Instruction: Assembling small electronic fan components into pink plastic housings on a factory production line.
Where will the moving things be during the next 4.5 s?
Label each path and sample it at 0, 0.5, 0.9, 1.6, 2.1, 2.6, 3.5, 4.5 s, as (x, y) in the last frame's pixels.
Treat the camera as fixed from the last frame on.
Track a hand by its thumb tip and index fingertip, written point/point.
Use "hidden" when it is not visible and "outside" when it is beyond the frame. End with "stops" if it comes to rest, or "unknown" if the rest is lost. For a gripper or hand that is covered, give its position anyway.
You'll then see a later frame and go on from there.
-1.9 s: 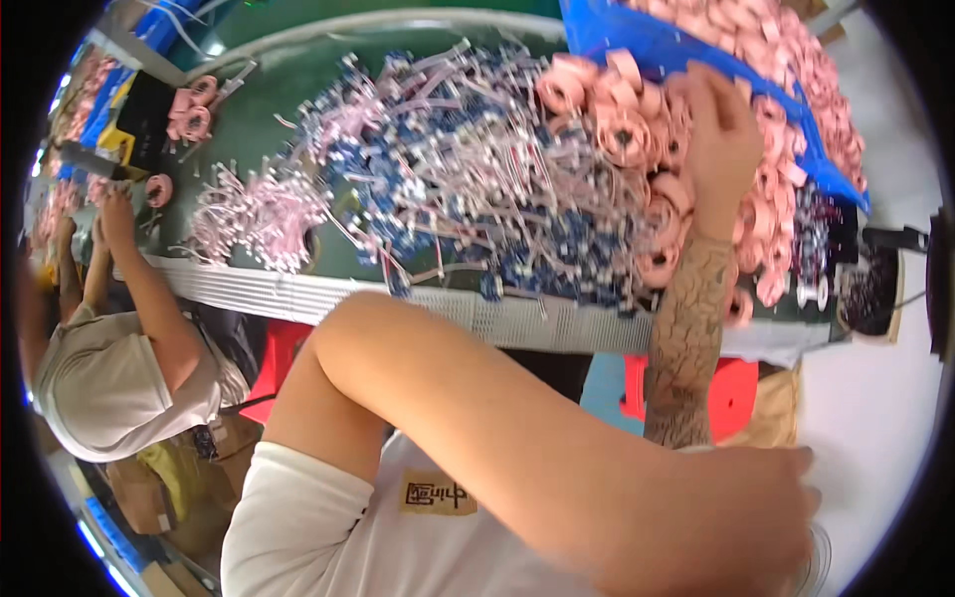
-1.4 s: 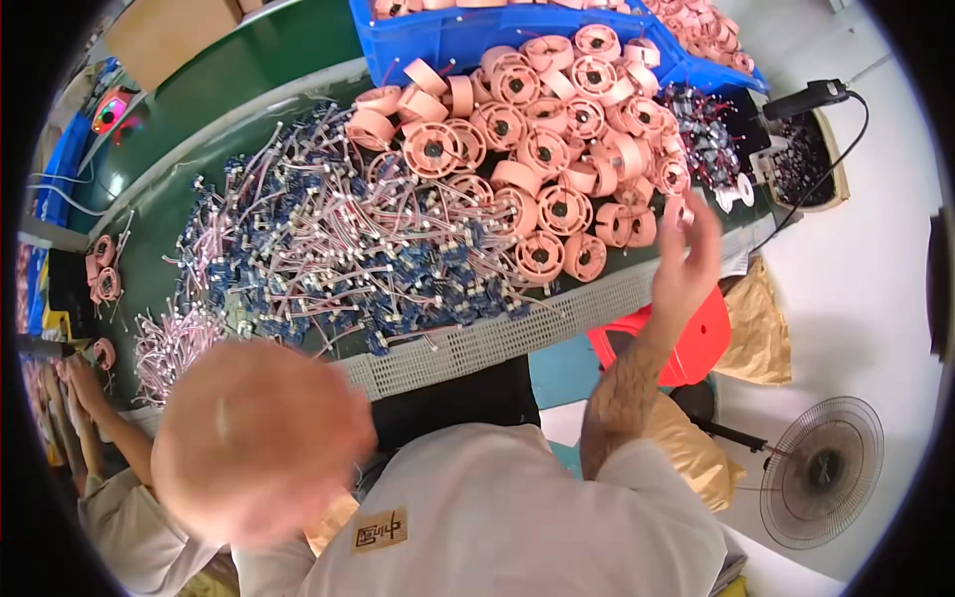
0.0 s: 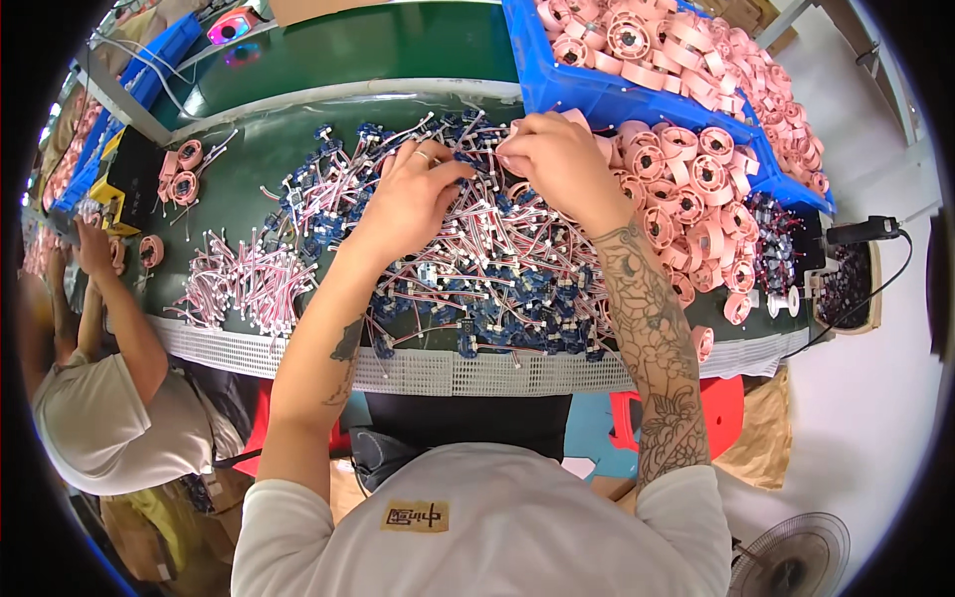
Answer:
pink round fan housing: (516, 149) (528, 192) (513, 228) (511, 235) (511, 227) (500, 200) (504, 215) (485, 196)
small blue circuit board with wires: hidden (446, 186) (486, 199) (496, 203) (496, 189) (493, 198) (517, 198) (524, 223)
left hand: (453, 189)/(468, 173) (441, 180)/(451, 168) (477, 198)/(485, 187) (480, 207)/(487, 198) (502, 227)/(505, 167) (490, 231)/(506, 165) (491, 265)/(513, 181) (463, 205)/(488, 162)
right hand: (514, 157)/(511, 149) (528, 162)/(525, 152) (505, 205)/(503, 199) (503, 218)/(509, 213) (516, 202)/(516, 194) (497, 219)/(513, 215) (525, 212)/(519, 204) (522, 240)/(508, 214)

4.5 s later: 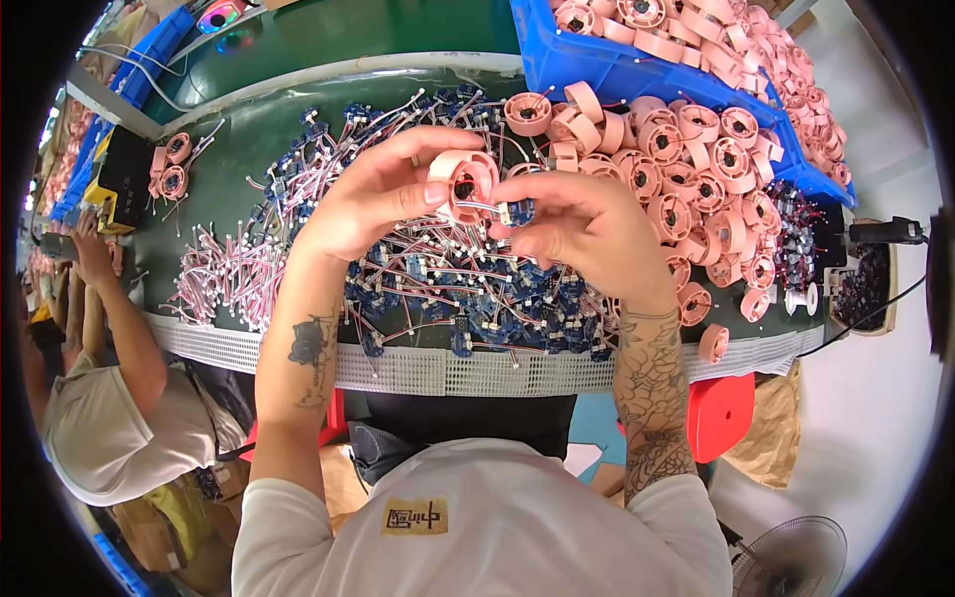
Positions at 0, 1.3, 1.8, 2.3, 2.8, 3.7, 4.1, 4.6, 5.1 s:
pink round fan housing: (463, 185) (482, 205) (492, 179) (489, 196) (337, 103) (208, 182) stops
pink round fan housing: hidden hidden hidden hidden hidden (595, 187) (584, 185) (533, 225) (535, 223)
small blue circuit board with wires: (516, 212) (481, 205) (495, 184) (519, 188) (347, 103) hidden hidden hidden hidden
small blue circuit board with wires: hidden hidden hidden hidden hidden hidden hidden (444, 145) (426, 167)
left hand: (443, 195)/(476, 142) (454, 202)/(484, 153) (471, 210)/(482, 134) (517, 230)/(505, 146) (365, 109)/(345, 86) (461, 179)/(471, 160) (487, 194)/(499, 173) (424, 148)/(420, 130) (441, 171)/(448, 147)
right hand: (514, 233)/(498, 202) (488, 214)/(506, 170) (505, 184)/(481, 147) (522, 185)/(526, 151) (565, 160)/(565, 130) (622, 219)/(622, 166) (605, 213)/(594, 189) (532, 202)/(528, 188) (539, 181)/(535, 170)

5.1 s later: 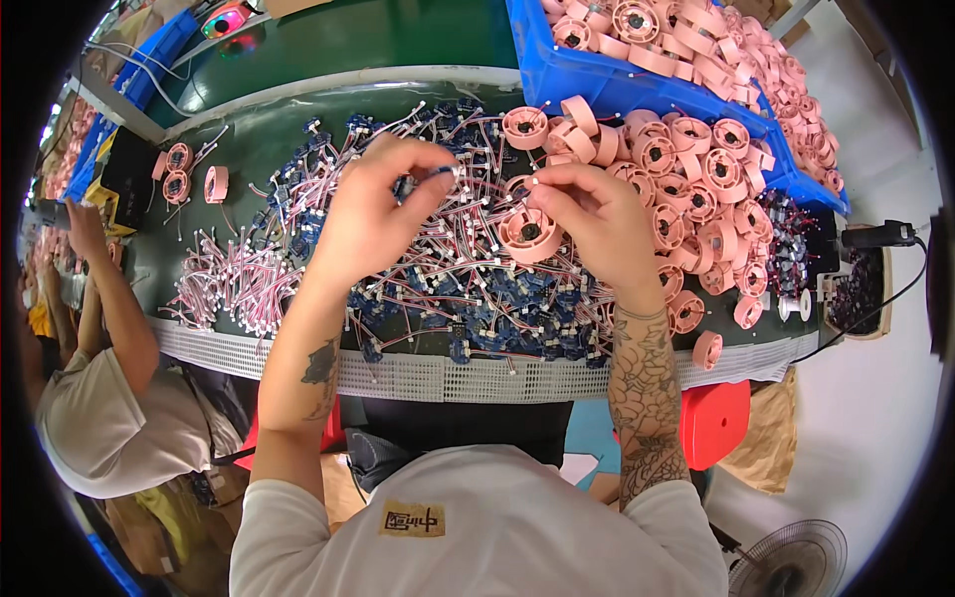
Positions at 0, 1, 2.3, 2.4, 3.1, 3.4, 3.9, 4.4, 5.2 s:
pink round fan housing: (530, 233) (500, 251) (500, 250) (500, 251) (521, 220) (508, 208) (494, 195) (486, 186) (465, 183)
small blue circuit board with wires: (425, 178) (489, 205) (491, 206) (491, 207) (528, 162) (534, 140) (537, 137) (541, 165) hidden
left hand: (440, 182)/(446, 158) (475, 205)/(485, 186) (476, 207)/(485, 191) (477, 207)/(486, 191) (522, 267)/(511, 176) (506, 243)/(501, 172) (495, 225)/(478, 168) (486, 217)/(471, 153) (457, 220)/(457, 156)
right hand: (534, 192)/(530, 181) (504, 223)/(509, 221) (502, 221)/(505, 217) (502, 219)/(506, 216) (549, 178)/(542, 167) (531, 193)/(539, 179) (530, 183)/(533, 177) (526, 190)/(545, 167) (527, 222)/(498, 180)

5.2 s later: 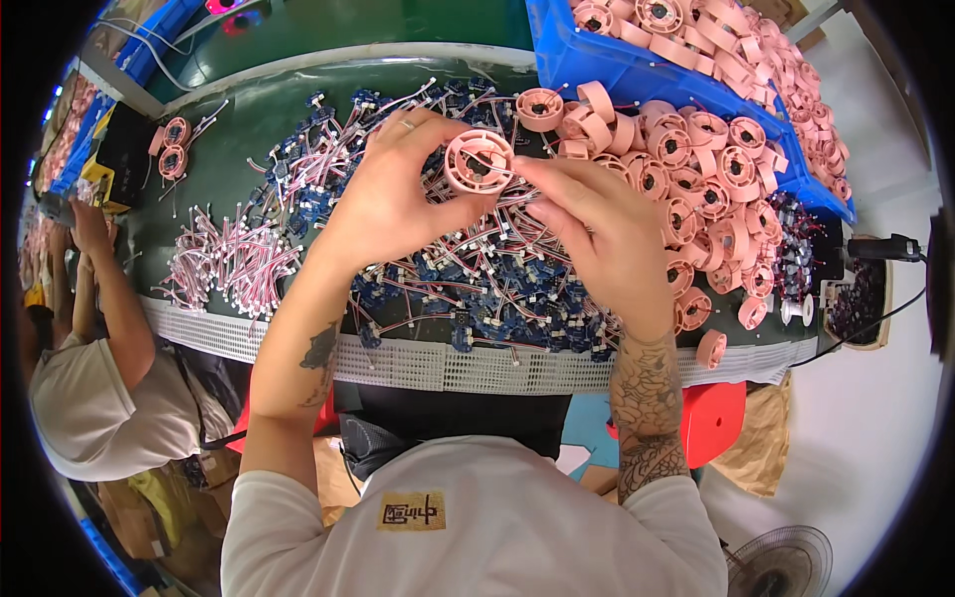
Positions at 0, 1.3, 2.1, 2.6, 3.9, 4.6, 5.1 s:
pink round fan housing: (479, 163) (518, 174) (518, 180) (379, 92) (224, 155) stops
small blue circuit board with wires: hidden (520, 172) (516, 180) (377, 91) (222, 154) stops
left hand: (467, 201)/(471, 134) (502, 204)/(513, 139) (506, 209)/(509, 139) (391, 115)/(358, 71) (480, 162)/(477, 139) (486, 180)/(496, 163) (493, 181)/(499, 163)
right hand: (542, 206)/(516, 160) (517, 177)/(540, 140) (516, 183)/(510, 148) (596, 149)/(608, 126) (531, 182)/(534, 173) (520, 191)/(523, 187) (518, 193)/(524, 190)

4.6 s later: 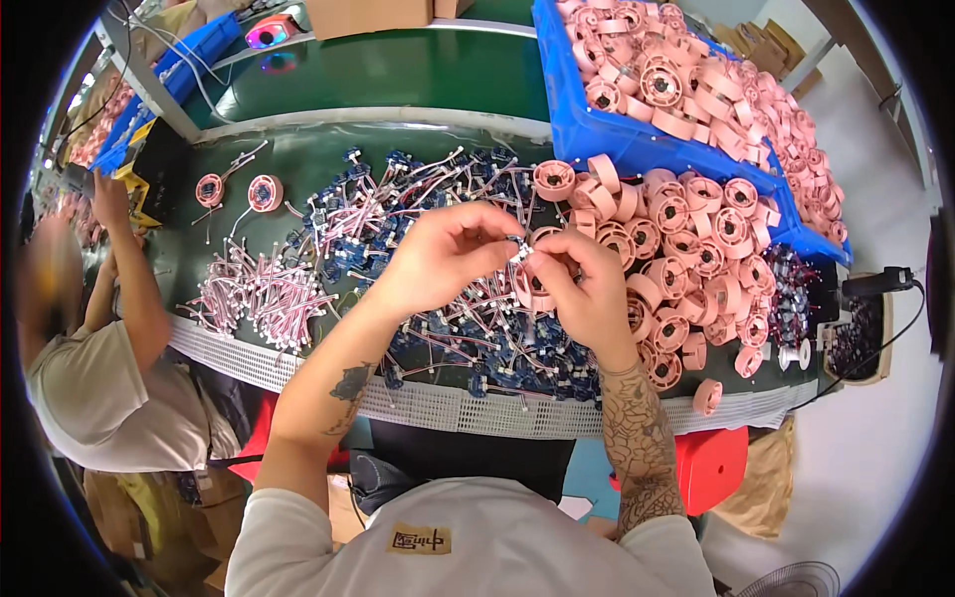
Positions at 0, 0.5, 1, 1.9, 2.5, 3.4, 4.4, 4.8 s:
pink round fan housing: (537, 285) (539, 283) (542, 293) (550, 264) (521, 238) (519, 244) (499, 238) (510, 261)
small blue circuit board with wires: (521, 248) (526, 249) (540, 249) (573, 212) (558, 214) (555, 206) (550, 253) (548, 272)
left hand: (506, 247)/(515, 233) (513, 248)/(518, 232) (526, 257)/(530, 247) (551, 324)/(555, 226) (520, 273)/(545, 231) (512, 276)/(536, 209) (479, 253)/(509, 200) (487, 259)/(529, 224)
right hand: (536, 257)/(538, 254) (534, 260)/(539, 256) (544, 267)/(549, 263) (585, 229)/(573, 227) (545, 253)/(553, 249) (560, 244)/(563, 236) (550, 265)/(563, 209) (551, 277)/(543, 257)

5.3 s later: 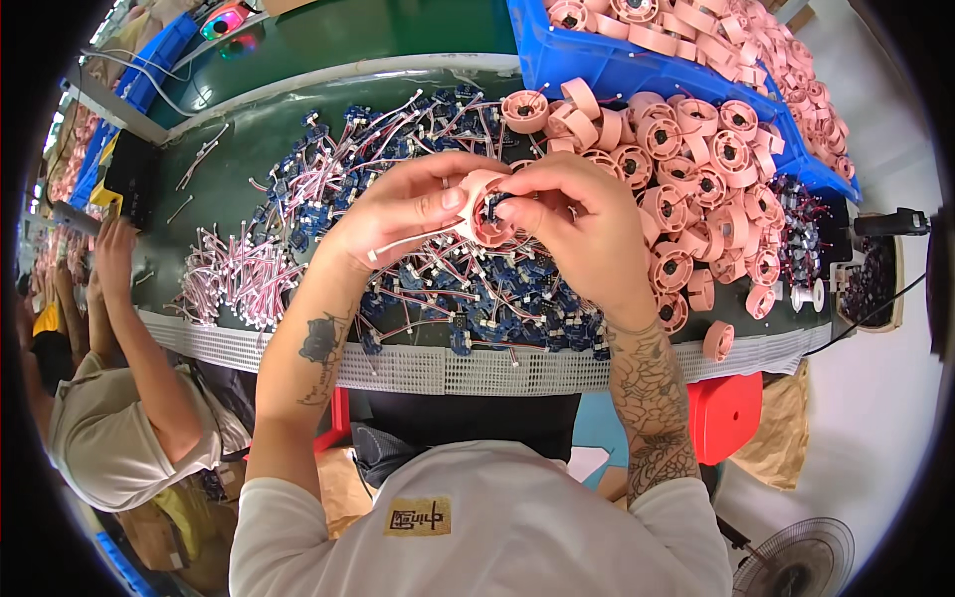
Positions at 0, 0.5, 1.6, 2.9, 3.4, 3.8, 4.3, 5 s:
pink round fan housing: (489, 207) (479, 199) (478, 181) (478, 191) (359, 110) (231, 163) (198, 172) hidden
small blue circuit board with wires: (497, 206) (488, 199) (482, 181) (479, 188) (356, 109) (232, 161) (198, 172) hidden
left hand: (457, 193)/(499, 168) (453, 178)/(496, 166) (477, 182)/(495, 161) (509, 228)/(507, 153) (427, 151)/(396, 92) (255, 157)/(228, 154) (442, 140)/(446, 105) unknown
right hand: (505, 208)/(509, 188) (496, 210)/(508, 180) (510, 184)/(496, 164) (515, 188)/(515, 168) (545, 164)/(551, 131) (612, 154)/(626, 132) (598, 176)/(610, 151) (598, 175)/(602, 155)

